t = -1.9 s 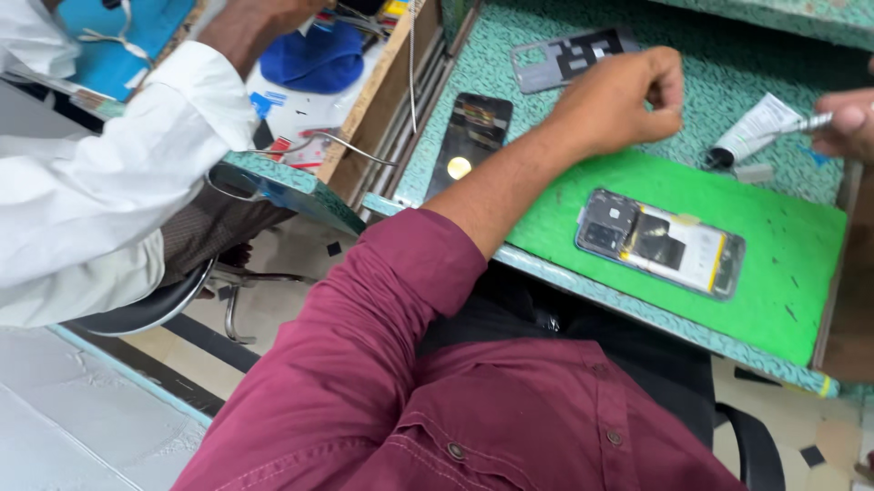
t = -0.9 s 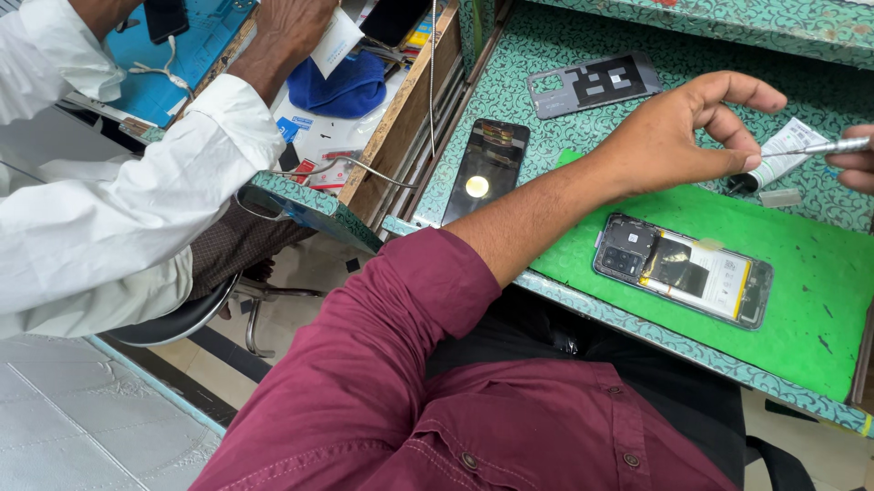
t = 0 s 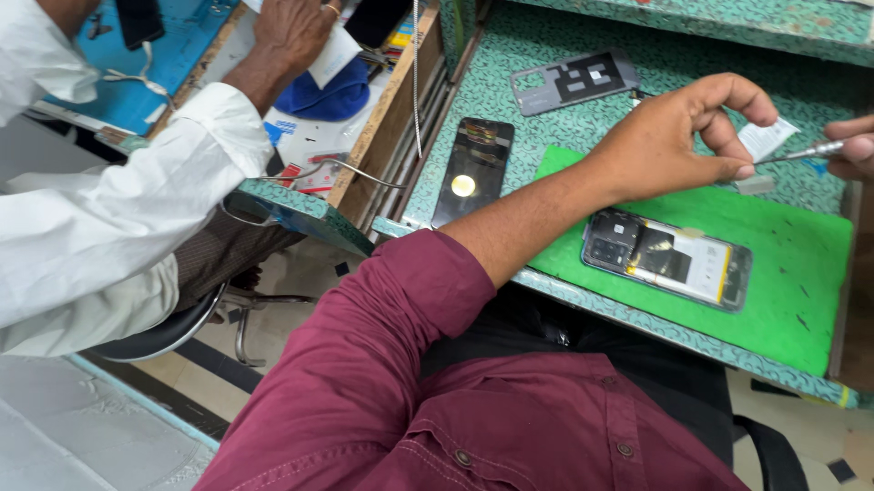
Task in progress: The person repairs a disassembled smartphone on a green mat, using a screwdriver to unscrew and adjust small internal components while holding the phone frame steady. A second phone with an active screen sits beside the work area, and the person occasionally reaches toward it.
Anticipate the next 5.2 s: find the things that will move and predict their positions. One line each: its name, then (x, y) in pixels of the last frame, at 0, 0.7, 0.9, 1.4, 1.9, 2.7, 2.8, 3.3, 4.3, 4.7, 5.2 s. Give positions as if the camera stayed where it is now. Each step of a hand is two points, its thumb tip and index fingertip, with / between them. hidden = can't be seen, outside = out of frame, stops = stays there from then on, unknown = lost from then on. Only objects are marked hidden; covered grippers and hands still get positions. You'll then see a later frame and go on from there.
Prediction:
silver precision screwdriver: (833, 147) (832, 245) (827, 247) (809, 250) (829, 241) (827, 250) (820, 248) (822, 248) (868, 260) stops
left hand: (746, 176)/(771, 115) (704, 250)/(754, 236) (699, 250)/(755, 237) (698, 248)/(754, 225) unknown
right hand: (844, 153)/(833, 146) (805, 245)/(843, 217) (803, 251)/(837, 228) (778, 253)/(817, 239) (804, 247)/(822, 191) (781, 250)/(817, 202) (779, 261)/(813, 198) (789, 262)/(813, 191) (833, 237)/(829, 224) (812, 232)/(797, 231) (811, 228)/(805, 214)

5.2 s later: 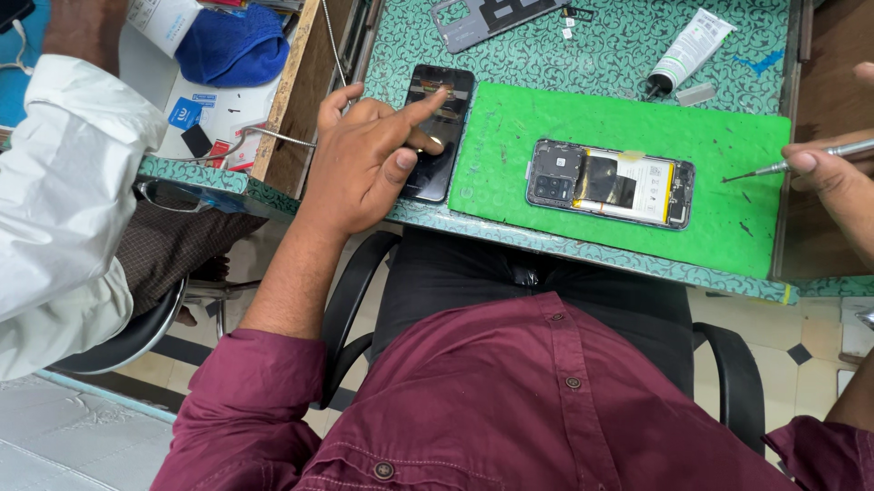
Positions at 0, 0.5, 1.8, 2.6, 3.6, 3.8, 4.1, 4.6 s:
silver precision screwdriver: (814, 157) (814, 156) (804, 168) (807, 168) (802, 167) stops
left hand: (414, 152)/(439, 88) (387, 130)/(419, 99) (364, 112)/(395, 75) (383, 117)/(401, 72) (363, 118)/(389, 127) (366, 118)/(379, 152) stops
right hand: (758, 129)/(754, 116) (771, 127)/(784, 84) (743, 155)/(720, 158) (757, 162)/(732, 162) (754, 159)/(731, 155) (753, 160)/(732, 155) (758, 162)/(736, 160) (754, 163)/(729, 157)

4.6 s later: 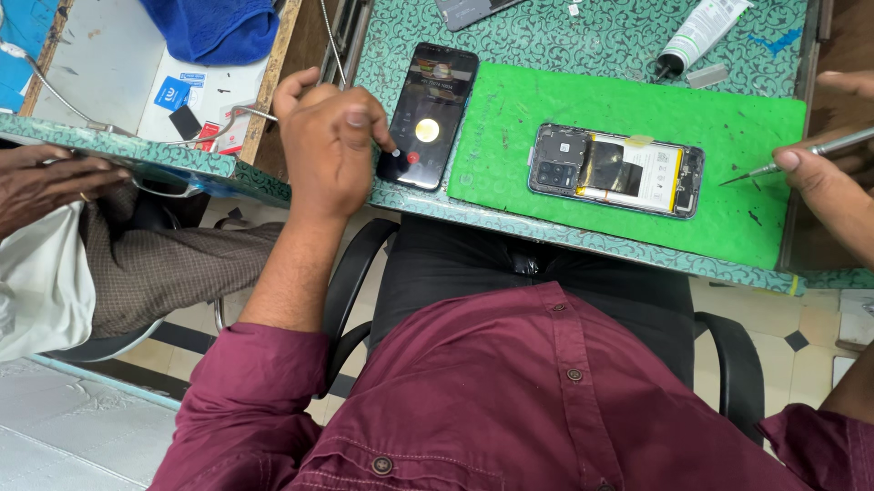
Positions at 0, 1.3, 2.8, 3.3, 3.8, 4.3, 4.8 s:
silver precision screwdriver: (813, 153) (816, 147) (789, 263) (763, 258) (767, 258) (764, 240) (753, 231)
left hand: (361, 100)/(380, 141) (593, 27)/(594, 27) (638, 245)/(631, 239) (613, 244)/(603, 248) (633, 240)/(620, 244) (630, 231)/(619, 232) (615, 224)/(604, 225)
right hand: (766, 146)/(738, 142) (790, 160)/(828, 115) (773, 263)/(842, 270) (737, 262)/(832, 240) (743, 262)/(835, 242) (735, 246)/(816, 230) (727, 233)/(810, 222)

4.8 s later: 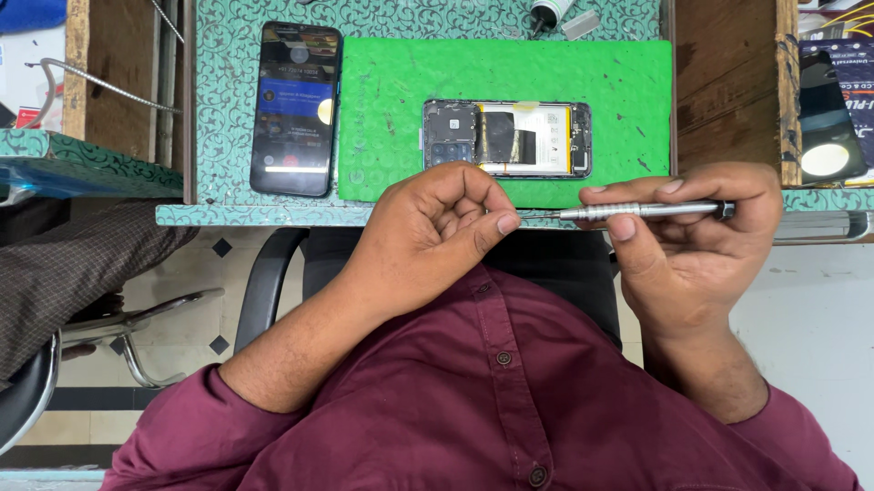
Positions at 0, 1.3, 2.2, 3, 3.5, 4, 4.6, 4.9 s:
silver precision screwdriver: (636, 210) (450, 120) (412, 155) (426, 140) (489, 130) (661, 108) stops
left hand: (510, 223)/(501, 224) (428, 190)/(419, 174) (421, 203)/(409, 166) (420, 203)/(410, 180) (392, 144)/(386, 136) (376, 30)/(381, 22) (393, 19)/(388, 10) (392, 32)/(386, 19)
right hand: (614, 216)/(683, 194) (443, 140)/(429, 83) (418, 158)/(424, 132) (402, 158)/(405, 115) (467, 154)/(476, 82) (641, 100)/(696, 75) (653, 95)/(704, 71) (650, 95)/(701, 71)

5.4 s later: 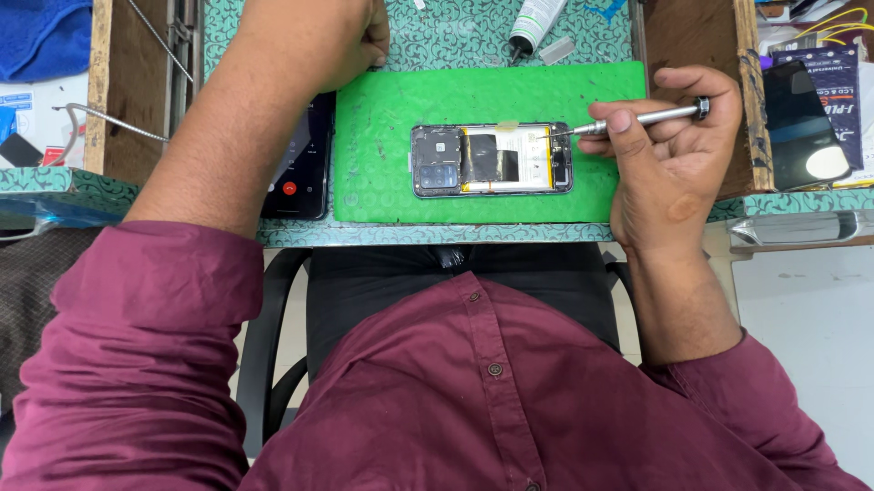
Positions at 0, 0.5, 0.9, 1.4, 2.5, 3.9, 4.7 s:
silver precision screwdriver: (635, 120) (630, 121) (633, 124) (511, 228) (526, 213) (432, 134) (411, 123)
left hand: (372, 55)/(372, 46) (363, 49)/(370, 52) (384, 87)/(369, 80) (412, 234)/(409, 241) (428, 231)/(424, 228) (406, 193)/(414, 170) (387, 192)/(390, 160)
right hand: (619, 111)/(669, 85) (614, 116)/(661, 90) (612, 123)/(662, 91) (510, 242)/(539, 201) (517, 224)/(549, 187) (425, 160)/(395, 95) (403, 143)/(376, 79)

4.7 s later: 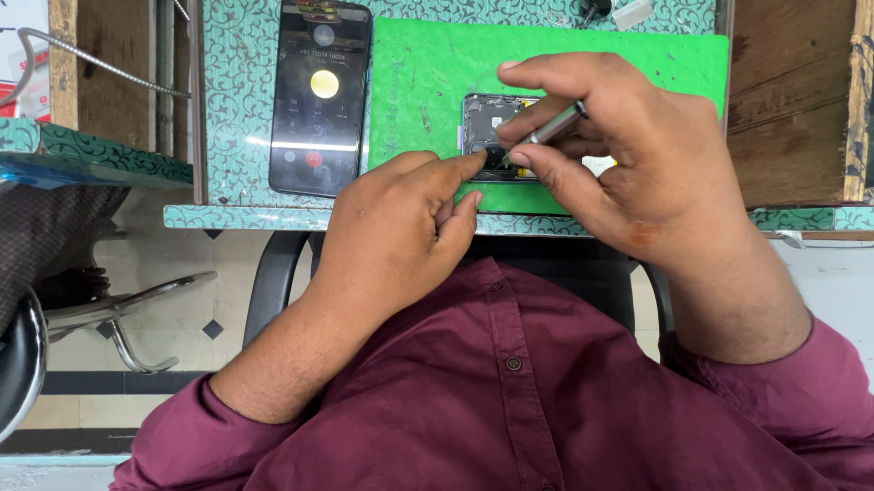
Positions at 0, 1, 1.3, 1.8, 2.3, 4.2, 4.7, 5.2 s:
silver precision screwdriver: (546, 132) (558, 142) (552, 142) (519, 146) hidden hidden hidden outside
left hand: (476, 201)/(481, 161) (480, 198)/(481, 157) (478, 197)/(480, 155) (476, 195)/(481, 151) (476, 182)/(476, 152) (500, 177)/(503, 146) (510, 147)/(502, 127) outside
right hand: (521, 152)/(518, 73) (528, 156)/(539, 82) (525, 160)/(531, 86) (514, 175)/(498, 120) (509, 182)/(479, 114) unknown

